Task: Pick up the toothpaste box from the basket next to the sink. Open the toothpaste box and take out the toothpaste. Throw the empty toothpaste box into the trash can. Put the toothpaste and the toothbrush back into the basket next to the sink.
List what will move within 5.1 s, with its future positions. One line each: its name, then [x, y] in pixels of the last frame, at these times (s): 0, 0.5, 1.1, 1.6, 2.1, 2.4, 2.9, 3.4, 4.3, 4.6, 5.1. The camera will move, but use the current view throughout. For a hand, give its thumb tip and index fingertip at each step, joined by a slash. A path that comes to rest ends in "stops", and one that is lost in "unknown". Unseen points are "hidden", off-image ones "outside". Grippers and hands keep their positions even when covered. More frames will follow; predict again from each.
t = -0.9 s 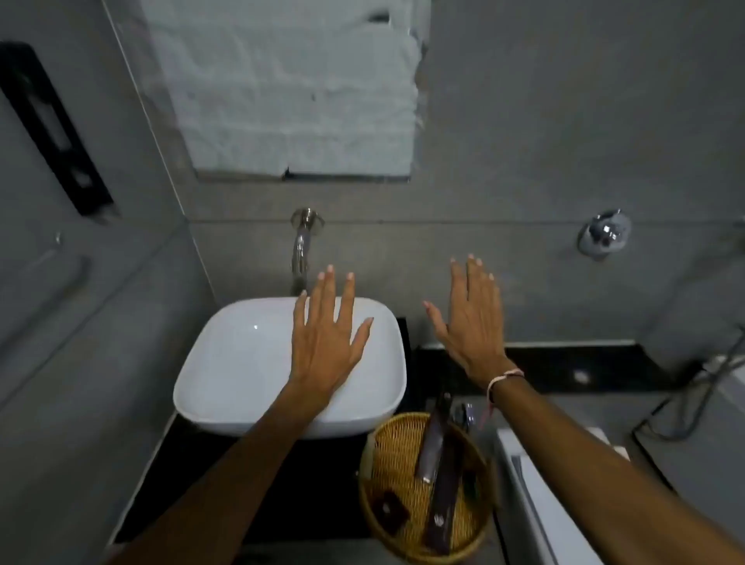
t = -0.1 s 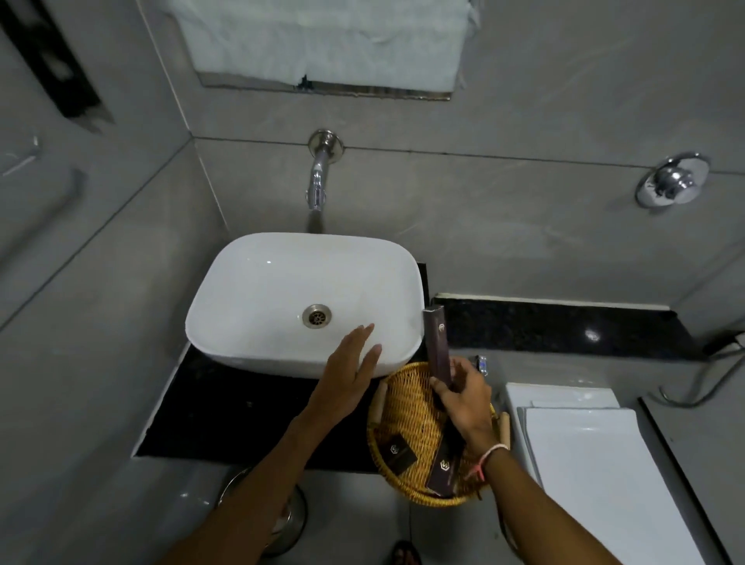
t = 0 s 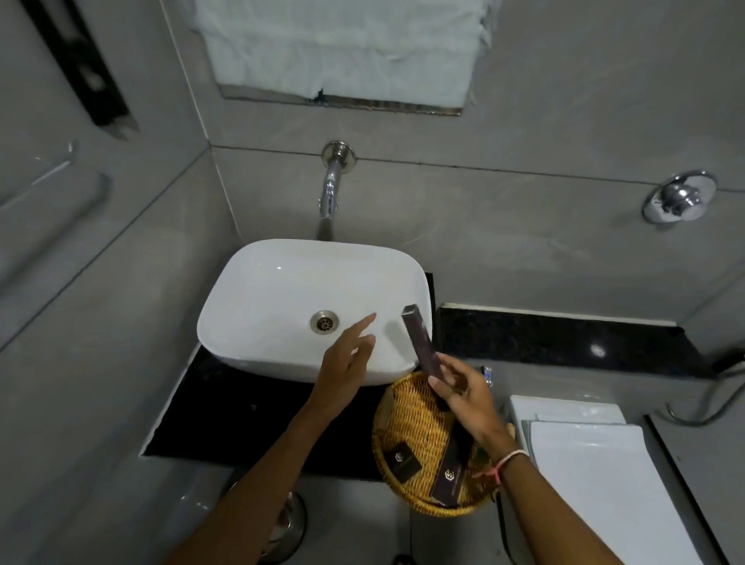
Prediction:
long dark brown toothpaste box: [424, 348] [373, 357] [349, 350] [244, 338] [214, 366] [178, 434] [225, 507] hidden hidden hidden hidden
small toothpaste tube with red cap: hidden hidden hidden [296, 364] [161, 450] outside outside outside [140, 459] [278, 411] [399, 401]
white toothbrush: hidden hidden hidden hidden [193, 413] [167, 532] outside outside [250, 466] [360, 421] [456, 407]
left hand: [373, 337]/[375, 317] [332, 338]/[335, 326] [328, 356]/[323, 337] [282, 349]/[301, 343] [155, 455]/[159, 438] outside outside outside [132, 483]/[116, 461] [268, 435]/[264, 417] [397, 422]/[389, 405]
right hand: [429, 383]/[432, 357] [410, 374]/[403, 344] [415, 337]/[395, 313] [392, 289]/[345, 276] [322, 355]/[305, 330] [230, 458]/[219, 434] [239, 525]/[246, 512] outside [270, 497]/[263, 494] [359, 446]/[352, 445] [439, 417]/[436, 425]

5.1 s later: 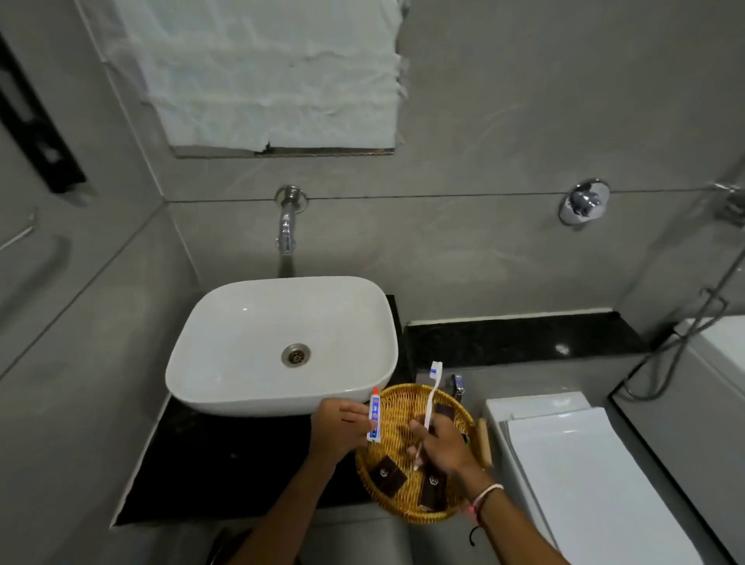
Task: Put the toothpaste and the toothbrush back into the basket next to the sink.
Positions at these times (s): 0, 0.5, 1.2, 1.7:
small toothpaste tube with red cap: [375, 416] [399, 416] [401, 425] [398, 424]
left hand: [374, 434]/[366, 421] [395, 408]/[397, 413] [410, 415]/[404, 410] [374, 408]/[354, 373]
right hand: [414, 423]/[413, 432] [423, 417]/[424, 421] [420, 418]/[422, 426] [421, 419]/[427, 422]

